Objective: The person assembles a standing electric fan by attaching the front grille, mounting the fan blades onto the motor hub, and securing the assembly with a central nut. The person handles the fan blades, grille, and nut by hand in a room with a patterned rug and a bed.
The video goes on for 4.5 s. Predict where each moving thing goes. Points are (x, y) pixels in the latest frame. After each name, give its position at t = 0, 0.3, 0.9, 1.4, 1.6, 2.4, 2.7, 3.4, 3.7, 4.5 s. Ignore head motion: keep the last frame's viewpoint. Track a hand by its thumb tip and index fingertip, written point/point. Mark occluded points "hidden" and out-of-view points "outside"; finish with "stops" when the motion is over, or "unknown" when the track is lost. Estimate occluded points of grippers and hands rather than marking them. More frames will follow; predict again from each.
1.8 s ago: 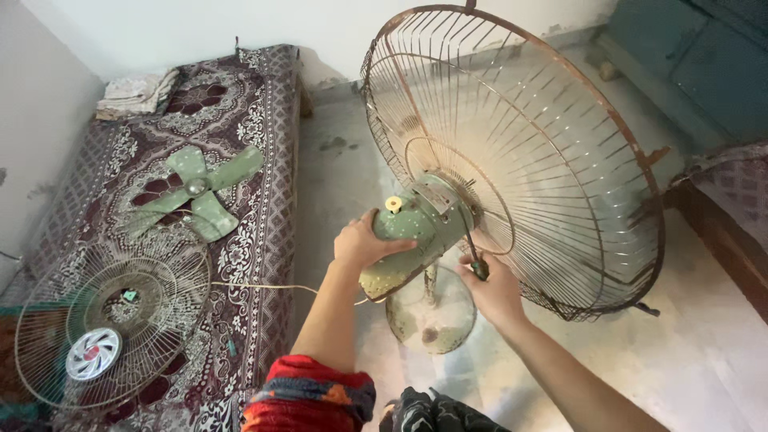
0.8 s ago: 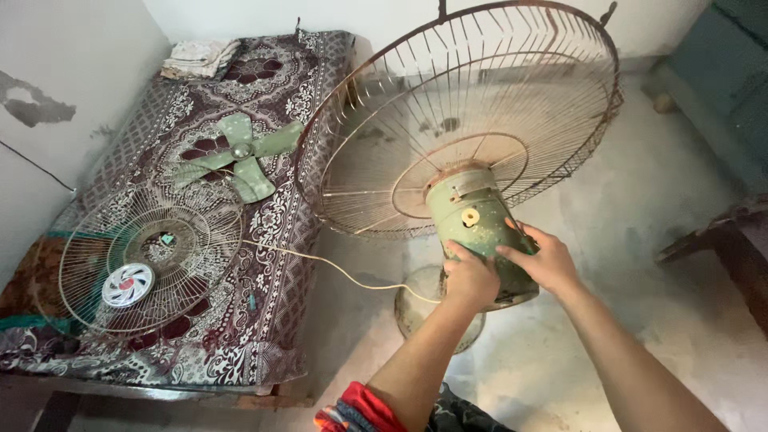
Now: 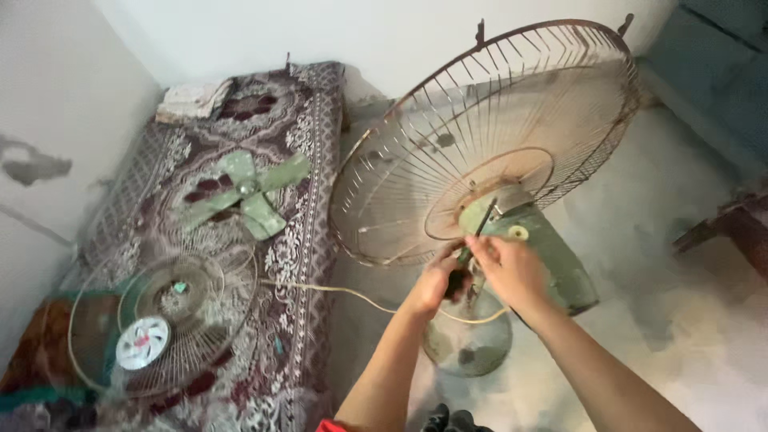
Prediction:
green pedestal fan with rusty rear grille: (494, 210) (482, 200) (475, 203) (475, 202) (474, 201) (471, 194) (473, 197) (467, 185) (458, 179) (454, 197)
green-handled screwdriver: (470, 246) (422, 229) (419, 215) (419, 212) (418, 209) (421, 206) (418, 210) (417, 212) (434, 238) (486, 267)
left hand: (458, 260)/(470, 241) (418, 250)/(418, 227) (416, 228)/(411, 220) (413, 223)/(413, 216) (411, 222)/(413, 211) (421, 213)/(416, 212) (406, 226)/(415, 204) (407, 211)/(416, 210) (418, 215)/(413, 204) (383, 171)/(398, 210)
right hand: (474, 248)/(481, 252) (495, 211)/(525, 183) (485, 212)/(515, 186) (482, 214)/(514, 185) (483, 216)/(514, 185) (479, 215)/(508, 183) (481, 214)/(510, 182) (467, 203)/(497, 183) (443, 227)/(433, 230) (479, 270)/(490, 268)

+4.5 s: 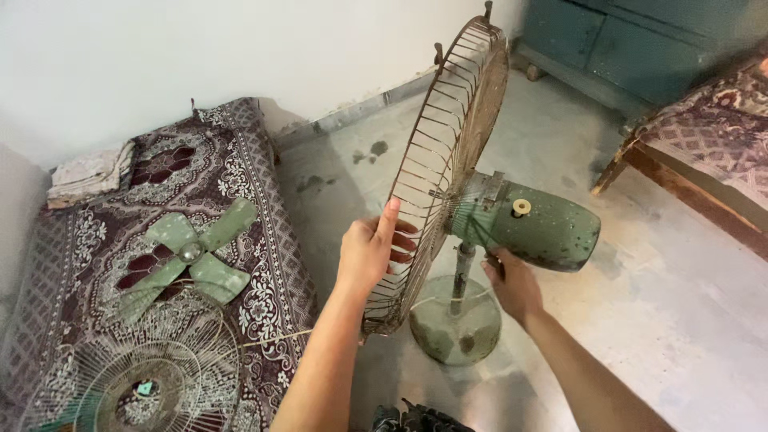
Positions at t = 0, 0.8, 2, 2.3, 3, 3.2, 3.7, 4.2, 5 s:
green pedestal fan with rusty rear grille: (466, 204) (487, 220) (488, 220) (488, 220) (486, 218) stops
green-handled screwdriver: (492, 258) (469, 258) (469, 254) (464, 252) (475, 251) (473, 248) (467, 251) (474, 249) (465, 246)
left hand: (394, 198)/(413, 231) (449, 240)/(466, 238) (451, 241)/(467, 242) (450, 242)/(467, 243) (446, 238)/(465, 240) (445, 239)/(462, 244) (443, 241)/(463, 244) (439, 240)/(459, 243) (443, 246)/(447, 246)
right hand: (487, 263)/(494, 258) (469, 274)/(468, 251) (474, 273)/(472, 260) (470, 270)/(464, 258) (480, 245)/(471, 243) (476, 264)/(473, 251) (470, 275)/(470, 254) (480, 259)/(476, 247) (476, 269)/(473, 254)

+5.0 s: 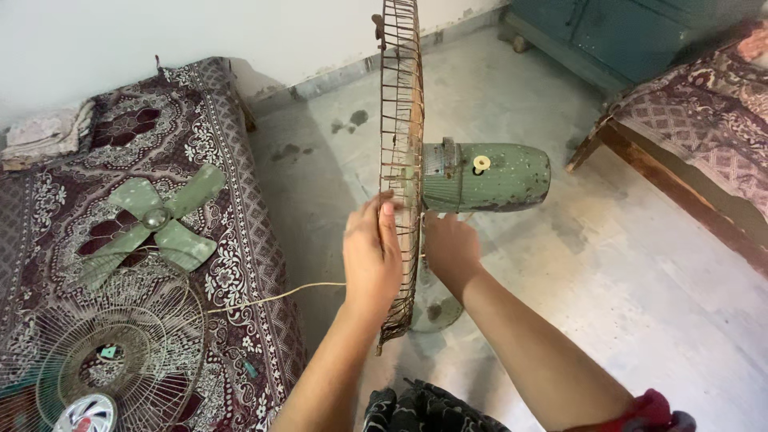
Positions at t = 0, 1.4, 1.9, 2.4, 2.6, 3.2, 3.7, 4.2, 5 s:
left hand: (389, 205)/(397, 207) (379, 207)/(384, 237) (376, 207)/(383, 232) (378, 209)/(383, 236) (378, 209)/(389, 220) (381, 211)/(392, 218) (378, 207)/(390, 213) (378, 207)/(385, 227) (379, 206)/(385, 231)
right hand: (436, 238)/(435, 224) (429, 235)/(426, 227) (424, 227)/(422, 221) (428, 220)/(423, 218) (436, 217)/(436, 225) (433, 238)/(435, 219) (426, 221)/(422, 228) (428, 237)/(430, 220) (426, 225)/(422, 225)

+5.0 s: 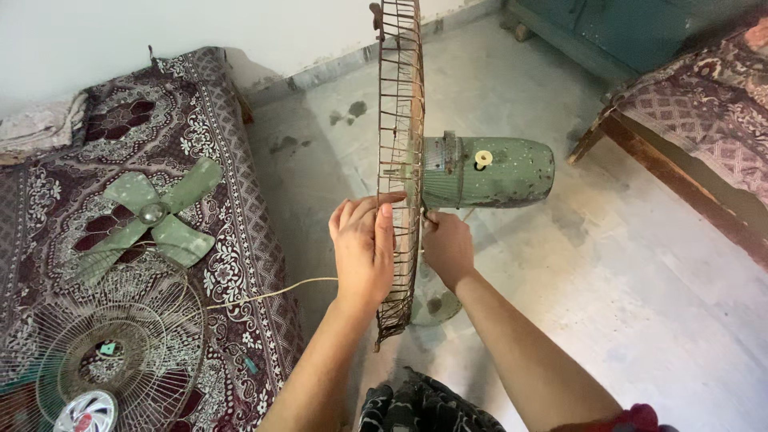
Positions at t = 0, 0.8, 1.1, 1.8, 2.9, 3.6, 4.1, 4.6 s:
green pedestal fan with rusty rear grille: (433, 172) (438, 176) (432, 175) (439, 185) stops
green-handled screwdriver: (428, 217) (503, 202) (493, 207) (618, 149) (467, 296) (310, 332) (298, 326) (262, 327)
left hand: (387, 206)/(393, 231) (447, 258)/(434, 214) (494, 260)/(484, 235) (512, 264)/(477, 214) (425, 328)/(394, 274) (257, 384)/(213, 352) (243, 353)/(217, 322) (240, 298)/(219, 279)
right hand: (431, 222)/(427, 222) (457, 202)/(460, 201) (426, 229)/(481, 169) (600, 173)/(602, 129) (453, 275)/(458, 256) (328, 328)/(324, 314) (314, 330)/(313, 319) (263, 276)/(260, 268)

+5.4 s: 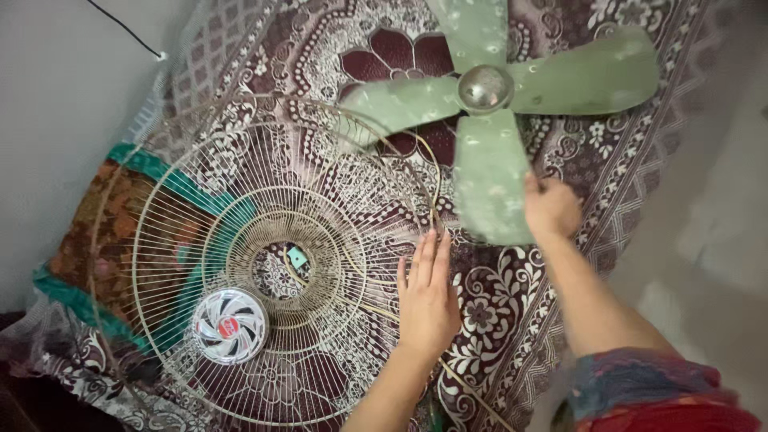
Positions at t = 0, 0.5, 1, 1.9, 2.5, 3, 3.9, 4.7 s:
green four-blade fan propeller: (485, 89) (734, 1) hidden hidden hidden hidden hidden hidden
left hand: (448, 288)/(442, 234) (494, 309)/(482, 238) unknown
right hand: (527, 179)/(536, 190) (670, 180)/(711, 198) outside unknown

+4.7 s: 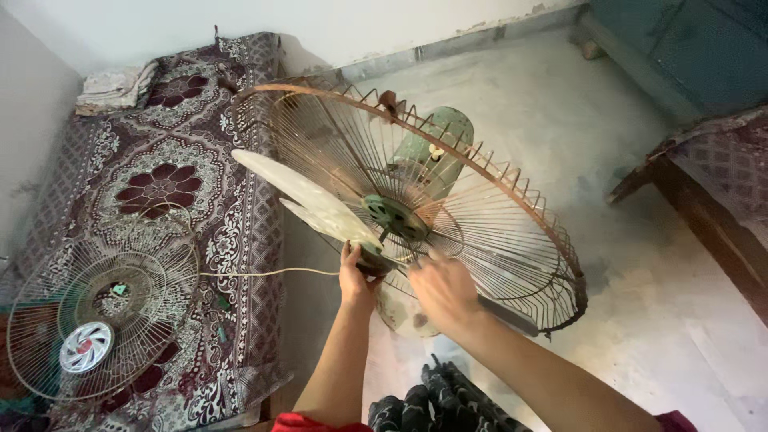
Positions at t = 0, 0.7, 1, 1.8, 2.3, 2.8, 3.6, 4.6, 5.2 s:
green four-blade fan propeller: (374, 258) (377, 260) (374, 256) (375, 253) (370, 243) stops
left hand: (357, 247)/(349, 239) (360, 249)/(353, 243) (357, 246)/(349, 240) (360, 239)/(347, 232) (386, 250)/(353, 234) (392, 255)/(385, 250) (388, 250)/(351, 231) (361, 244)/(352, 240) (380, 250)/(353, 233)
right hand: (424, 299)/(423, 276) (432, 316)/(426, 279) (432, 314)/(423, 273) (428, 306)/(421, 267) (383, 246)/(369, 225) (460, 241)/(471, 229) (395, 247)/(384, 222) (413, 261)/(407, 232) (370, 217)/(396, 214)

